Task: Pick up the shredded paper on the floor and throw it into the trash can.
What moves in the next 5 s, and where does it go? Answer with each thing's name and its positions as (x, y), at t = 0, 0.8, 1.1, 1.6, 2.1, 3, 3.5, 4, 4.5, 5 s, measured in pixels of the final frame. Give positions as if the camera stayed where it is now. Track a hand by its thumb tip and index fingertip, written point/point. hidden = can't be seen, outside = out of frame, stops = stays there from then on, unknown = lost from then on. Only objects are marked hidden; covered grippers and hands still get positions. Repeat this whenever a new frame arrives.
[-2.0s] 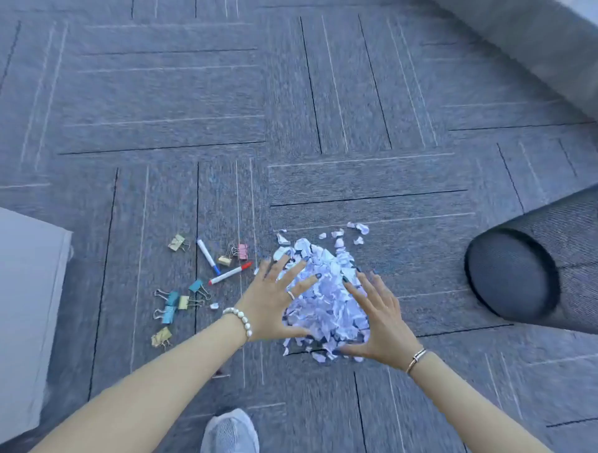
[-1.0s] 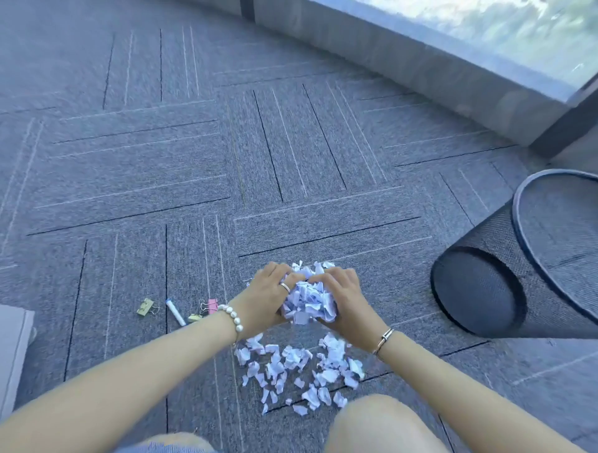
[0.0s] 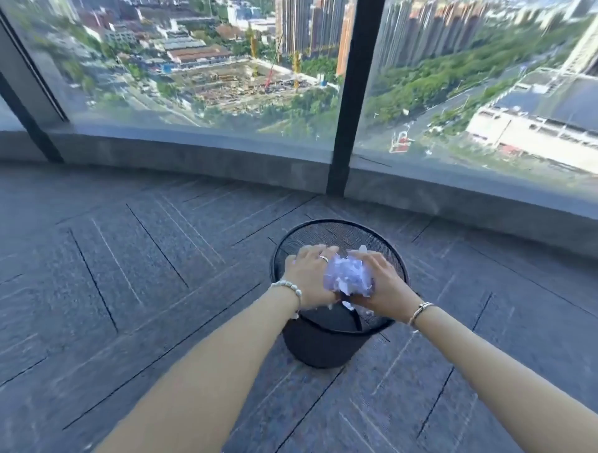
shredded white paper: (348, 276) (320, 334) (320, 334) (320, 334) (320, 334) outside outside outside outside (175, 343)
left hand: (344, 289)/(337, 246) (308, 271)/(331, 242) (326, 276)/(339, 250) (259, 264)/(263, 242) (121, 428)/(129, 396) outside outside outside outside (152, 357)/(149, 347)
right hand: (344, 301)/(347, 256) (348, 269)/(344, 259) (353, 281)/(352, 275) (283, 271)/(278, 251) (147, 436)/(148, 400) outside/(155, 438) outside/(171, 445) outside outside/(186, 448) (184, 341)/(186, 337)

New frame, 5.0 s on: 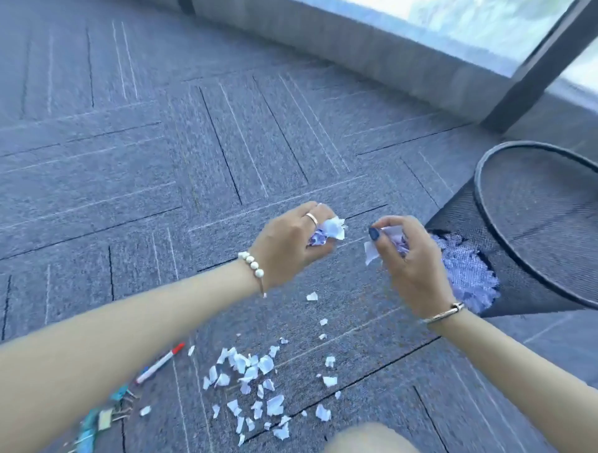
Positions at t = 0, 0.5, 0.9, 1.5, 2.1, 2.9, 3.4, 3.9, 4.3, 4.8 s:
shredded white paper: (328, 231) (576, 177) (537, 215) (244, 393) stops
left hand: (338, 235)/(332, 224) outside/(595, 170) outside/(565, 203) (575, 204)/(576, 201) outside/(590, 162) (239, 288)/(247, 302) (233, 295)/(247, 309) (212, 307)/(235, 328) (187, 330)/(215, 336) (186, 320)/(217, 321)
right hand: (372, 232)/(374, 228) outside outside/(592, 209) (582, 225)/(578, 219) outside (265, 318)/(266, 315) (223, 371)/(226, 363) (222, 385)/(222, 387) (239, 387)/(239, 381) (201, 413)/(209, 406)

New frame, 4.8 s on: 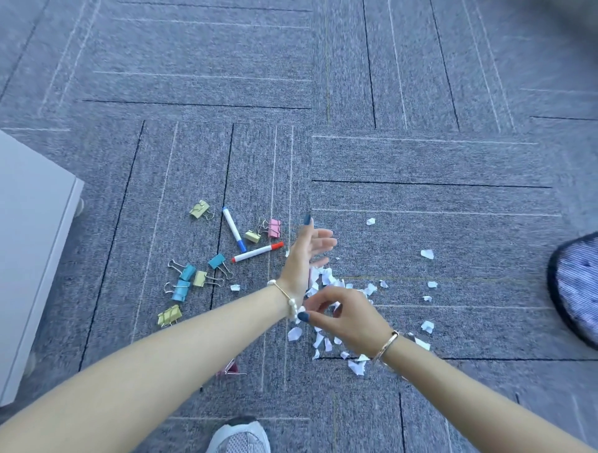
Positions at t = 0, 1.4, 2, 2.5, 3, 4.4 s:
shredded white paper: (332, 313) (332, 313) (332, 313) (333, 316) (329, 315) (357, 320)
white marker with red cap: (258, 251) (258, 251) (284, 255) (289, 235) stops
left hand: (312, 218)/(336, 235) (318, 293)/(306, 247) (299, 296)/(292, 269) (313, 278)/(308, 249) (281, 282)/(287, 262) (333, 306)/(338, 297)
right hand: (300, 314)/(305, 313) (364, 247)/(373, 214) (406, 273)/(413, 244) (355, 304)/(346, 273) (354, 284)/(349, 262) (350, 348)/(358, 293)

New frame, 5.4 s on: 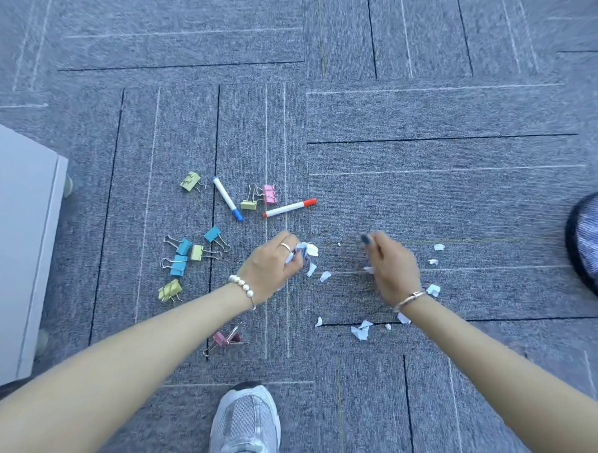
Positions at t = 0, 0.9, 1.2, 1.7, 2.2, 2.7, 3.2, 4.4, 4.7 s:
shredded white paper: (302, 252) (348, 254) (344, 251) (447, 185) outside outside outside stops
left hand: (302, 248)/(297, 252) (358, 249)/(353, 252) (352, 246)/(348, 250) (494, 171)/(471, 186) outside outside outside outside outside
right hand: (364, 238)/(364, 249) (396, 277)/(408, 273) (402, 253)/(412, 266) (515, 200)/(530, 219) outside outside outside outside outside

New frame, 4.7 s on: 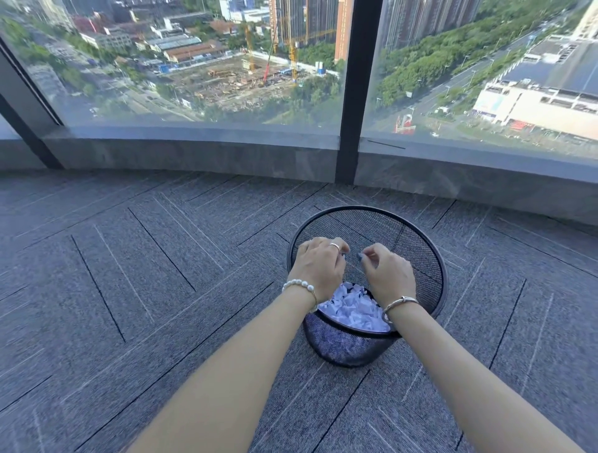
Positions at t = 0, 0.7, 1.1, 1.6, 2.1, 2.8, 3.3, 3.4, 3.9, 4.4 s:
shredded white paper: (349, 316) (349, 316) (349, 316) (349, 316) (349, 316) (349, 316) (349, 316) outside outside outside
left hand: (342, 250)/(349, 246) (172, 313)/(185, 302) outside outside outside outside outside outside outside outside
right hand: (364, 252)/(364, 255) (202, 311)/(206, 310) outside (218, 446)/(214, 428) outside outside outside outside outside outside

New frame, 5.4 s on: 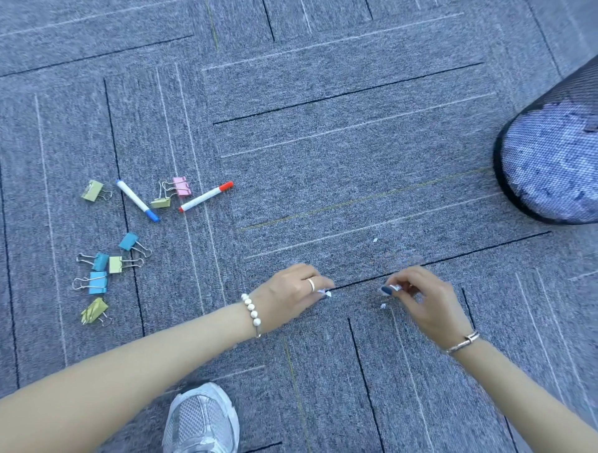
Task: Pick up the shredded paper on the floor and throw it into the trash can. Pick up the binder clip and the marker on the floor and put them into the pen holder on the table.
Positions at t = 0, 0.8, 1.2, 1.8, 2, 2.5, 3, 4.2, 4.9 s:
shredded white paper: (391, 290) (387, 313) (389, 300) (369, 245) (375, 240) (514, 133) outside (529, 183) (529, 183)
left hand: (323, 294)/(329, 287) (322, 286)/(328, 284) (315, 255)/(322, 251) (317, 242)/(322, 237) (323, 236)/(328, 231) (547, 39)/(571, 28) outside outside outside
right hand: (391, 293)/(386, 285) (387, 316)/(381, 301) (385, 302)/(385, 299) (373, 244)/(371, 242) (375, 238)/(373, 237) outside outside outside outside

